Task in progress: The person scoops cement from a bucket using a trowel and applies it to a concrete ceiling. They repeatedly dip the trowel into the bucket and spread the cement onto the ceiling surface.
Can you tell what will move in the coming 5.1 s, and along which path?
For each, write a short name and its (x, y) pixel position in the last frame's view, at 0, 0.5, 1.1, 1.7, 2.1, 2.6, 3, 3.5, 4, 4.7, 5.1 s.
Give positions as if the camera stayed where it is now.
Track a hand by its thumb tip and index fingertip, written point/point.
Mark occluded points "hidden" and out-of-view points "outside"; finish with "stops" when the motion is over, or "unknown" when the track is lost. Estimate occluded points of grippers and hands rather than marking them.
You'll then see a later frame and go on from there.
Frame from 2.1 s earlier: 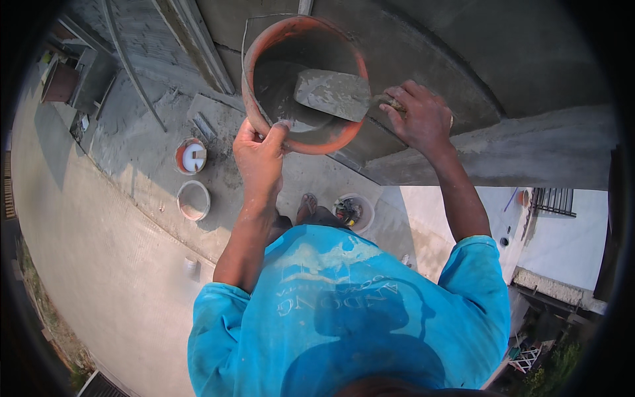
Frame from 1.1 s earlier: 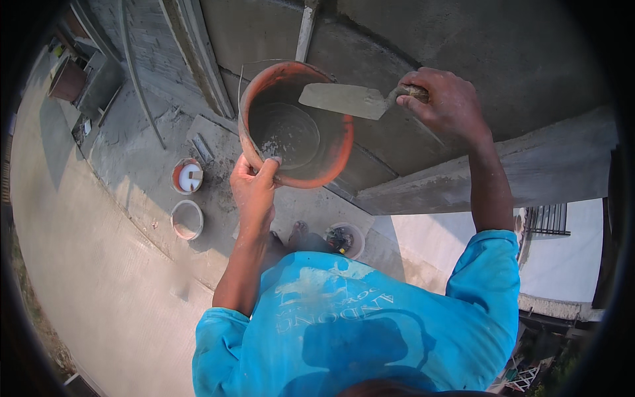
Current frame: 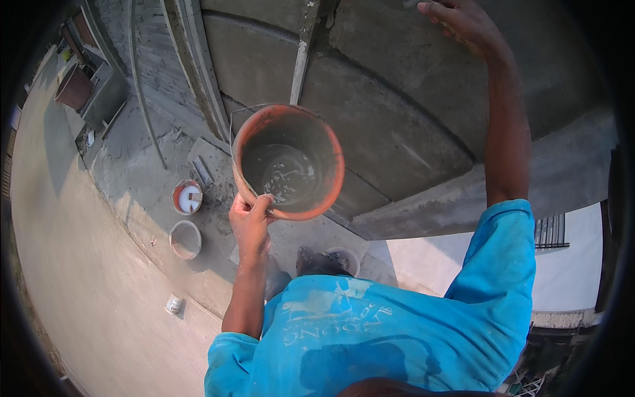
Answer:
orange cement bucket: (289, 162) (283, 165) (254, 178) (250, 178) (253, 177) (263, 175) (271, 174) (279, 170) (291, 157) (289, 165) (292, 160)
metal trowel with wooden handle: (415, 4) (345, 58) (327, 66) (333, 50) outside (348, 73) (382, 8) (306, 165) (320, 169) (393, 53) outside
left hand: (266, 197)/(261, 192) (265, 199)/(259, 194) (236, 207)/(231, 204) (231, 205)/(227, 205) (232, 204)/(228, 203) (242, 203)/(238, 200) (249, 202)/(246, 196) (256, 196)/(255, 190) (276, 193)/(272, 194) (270, 200)/(265, 195) (274, 193)/(270, 183)
right hand: (420, 13)/(422, 16) (377, 70)/(386, 56) (343, 86)/(350, 74) (352, 63)/(364, 50) (393, 3)/outside (367, 85)/(378, 75) (412, 24)/(431, 18) (338, 166)/(343, 153) (339, 170)/(341, 158) (431, 47)/(429, 44) outside

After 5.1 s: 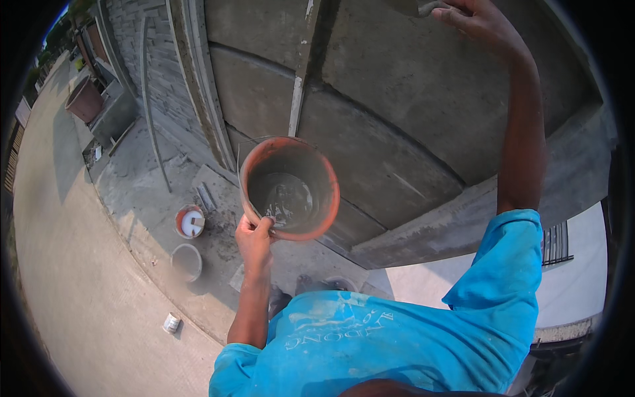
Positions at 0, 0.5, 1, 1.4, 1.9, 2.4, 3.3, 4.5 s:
orange cement bucket: (290, 189) (300, 180) (283, 188) (286, 200) (302, 181) (286, 179) (281, 189) (248, 209)
metal trowel with wooden handle: (417, 8) (323, 186) (371, 111) (351, 157) (334, 194) (341, 167) (379, 41) (249, 248)
left hand: (271, 218)/(268, 209) (292, 217)/(289, 208) (268, 221)/(262, 219) (269, 231)/(263, 226) (291, 219)/(283, 205) (270, 210)/(264, 205) (261, 221)/(257, 215) (223, 226)/(225, 216)
right hand: (436, 18)/(439, 19) (343, 189)/(344, 177) (411, 112)/(412, 100) (427, 5)/(431, 10) (355, 193)/(353, 183) (376, 169)/(379, 155) (418, 47)/(423, 41) (244, 248)/(244, 258)

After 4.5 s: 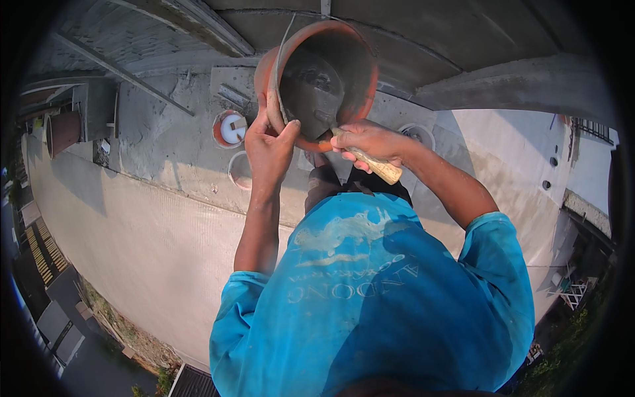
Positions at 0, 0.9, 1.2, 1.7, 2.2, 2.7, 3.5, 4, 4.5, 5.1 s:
orange cement bucket: (317, 84) (251, 108) (246, 105) (281, 68) (315, 77) (272, 82) (277, 81) (328, 71) (282, 91) (289, 85)
metal trowel with wooden handle: (337, 133) hidden hidden (329, 67) (330, 125) hidden (320, 46) (345, 108) outside (311, 85)
left hand: (293, 122)/(290, 107) (237, 153)/(230, 148) (232, 150)/(225, 144) (261, 112)/(253, 111) (281, 115)/(276, 102) (248, 127)/(240, 119) (254, 123)/(247, 118) (289, 107)/(285, 103) (258, 134)/(249, 123) (265, 126)/(260, 128)

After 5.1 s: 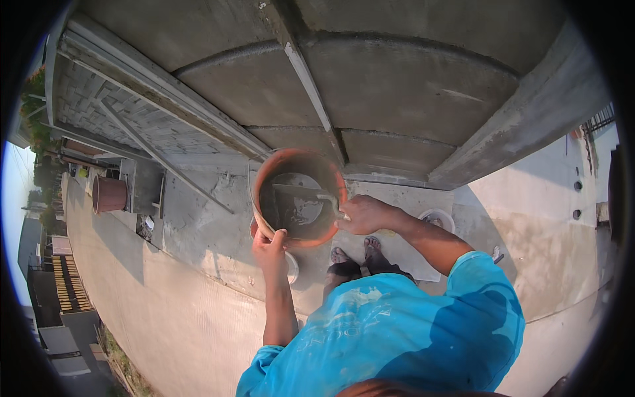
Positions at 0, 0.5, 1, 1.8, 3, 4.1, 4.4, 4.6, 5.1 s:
orange cement bucket: (299, 198) (325, 185) (291, 215) (308, 195) (281, 203) (287, 197) stops
metal trowel with wooden handle: (316, 196) (336, 205) (350, 60) (328, 194) (355, 63) outside outside outside outside
left hand: (282, 230)/(278, 231) (300, 215)/(297, 213) (275, 250)/(268, 242) (289, 227)/(286, 222) (267, 231)/(263, 230) (272, 224)/(270, 221) (272, 224)/(270, 218) stops
right hand: (337, 221)/(345, 217) (347, 217)/(354, 227) (311, 61)/(317, 70) (356, 226)/(364, 220) (379, 71)/(377, 57) outside outside outside outside

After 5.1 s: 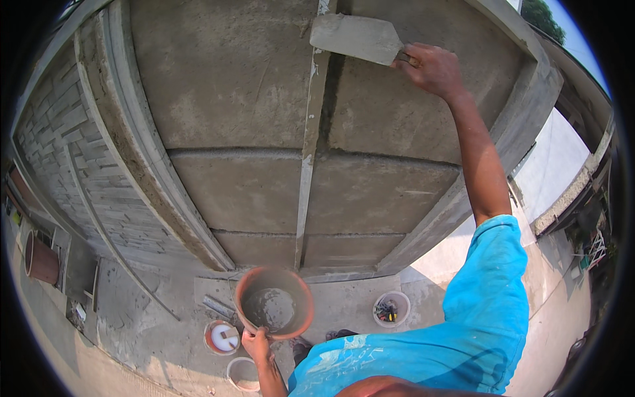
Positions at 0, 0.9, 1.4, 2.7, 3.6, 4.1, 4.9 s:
orange cement bucket: (274, 303) (293, 270) (299, 279) (318, 267) (328, 277) (334, 285) (324, 307)
metal trowel with wooden handle: (373, 44) (307, 267) (369, 165) (421, 12) (335, 261) (347, 283) (336, 306)
left hand: (264, 329)/(259, 323) (277, 295)/(274, 290) (285, 306)/(282, 301) (305, 292)/(303, 286) (321, 300)/(317, 290) (330, 308)/(326, 303) (324, 328)/(322, 325)
right hand: (394, 62)/(405, 55) (327, 286)/(337, 277) (390, 173)/(396, 164) (446, 20)/(449, 28) (350, 271)/(346, 266) (360, 297)/(362, 296) (346, 311)/(350, 308)

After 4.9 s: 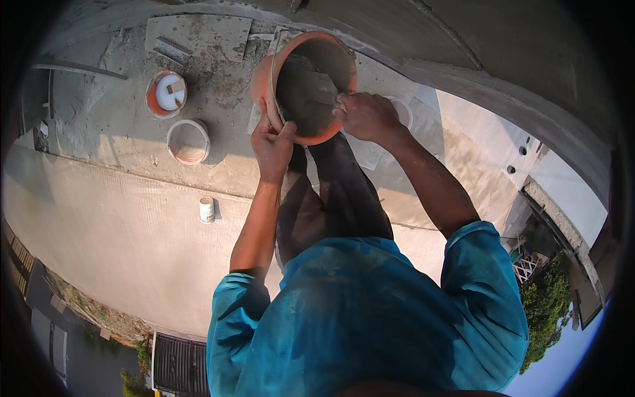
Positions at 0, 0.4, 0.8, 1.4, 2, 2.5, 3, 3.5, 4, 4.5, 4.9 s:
orange cement bucket: (306, 87) (293, 88) (283, 89) (262, 89) (241, 87) (232, 79) (245, 81) (250, 82) (251, 85) (251, 85) (253, 79)
metal trowel with wooden handle: (326, 93) (307, 98) (299, 88) (272, 95) (256, 86) (243, 68) (308, 23) (307, 15) (318, 22) (319, 24) (279, 62)
left hand: (291, 125)/(289, 118) (280, 120)/(276, 106) (273, 116)/(272, 109) (254, 117)/(251, 115) (233, 110)/(226, 105) (221, 99)/(218, 95) (230, 103)/(227, 96) (235, 105)/(233, 98) (237, 106)/(235, 100) (239, 105)/(236, 98) (240, 96)/(238, 90)
right hand: (337, 111)/(345, 106) (314, 110)/(324, 108) (305, 98)/(314, 93) (281, 116)/(283, 118) (259, 104)/(261, 105) (265, 73)/(263, 67) (319, 29)/(327, 21) (319, 18)/(326, 10) (332, 27)/(341, 19) (329, 32)/(337, 27) (298, 71)/(298, 63)

